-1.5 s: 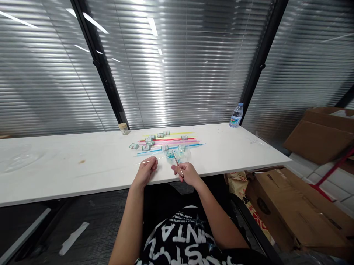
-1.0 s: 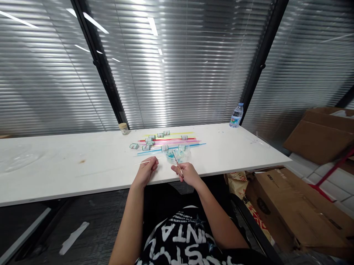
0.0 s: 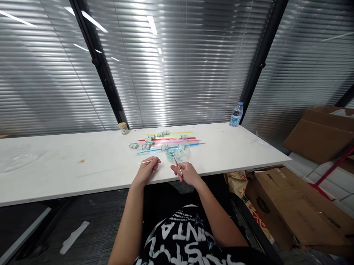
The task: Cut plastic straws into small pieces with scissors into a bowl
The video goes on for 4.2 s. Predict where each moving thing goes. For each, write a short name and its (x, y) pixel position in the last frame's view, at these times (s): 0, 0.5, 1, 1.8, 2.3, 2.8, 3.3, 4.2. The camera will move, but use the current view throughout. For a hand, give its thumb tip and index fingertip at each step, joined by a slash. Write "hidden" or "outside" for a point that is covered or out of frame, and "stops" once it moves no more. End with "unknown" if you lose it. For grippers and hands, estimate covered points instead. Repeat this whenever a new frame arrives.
left hand: (158, 157)/(160, 163) (158, 157)/(160, 163) (152, 154)/(152, 164) (155, 155)/(155, 164) (155, 155)/(155, 164) (155, 156)/(156, 164) stops

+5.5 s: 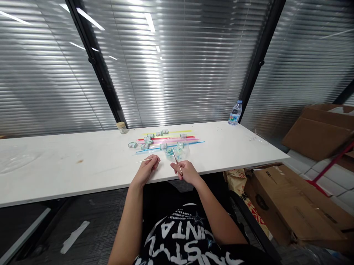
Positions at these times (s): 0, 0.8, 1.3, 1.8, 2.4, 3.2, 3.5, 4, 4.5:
left hand: (158, 156)/(159, 162) (156, 155)/(157, 162) (151, 153)/(151, 162) (153, 154)/(154, 161) stops

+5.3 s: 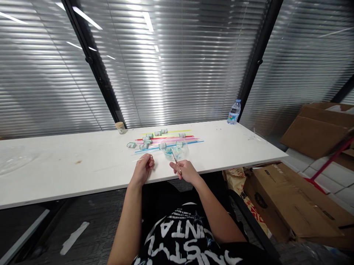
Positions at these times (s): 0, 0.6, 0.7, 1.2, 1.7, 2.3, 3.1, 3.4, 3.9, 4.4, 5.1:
right hand: (170, 163)/(176, 174) (171, 162)/(175, 173) (171, 163)/(175, 173) (171, 163)/(175, 173) (170, 164)/(175, 173) (169, 164)/(175, 173) (171, 160)/(176, 171) (171, 161)/(177, 171) (173, 159)/(176, 170) (173, 159)/(176, 171) (175, 157)/(175, 170)

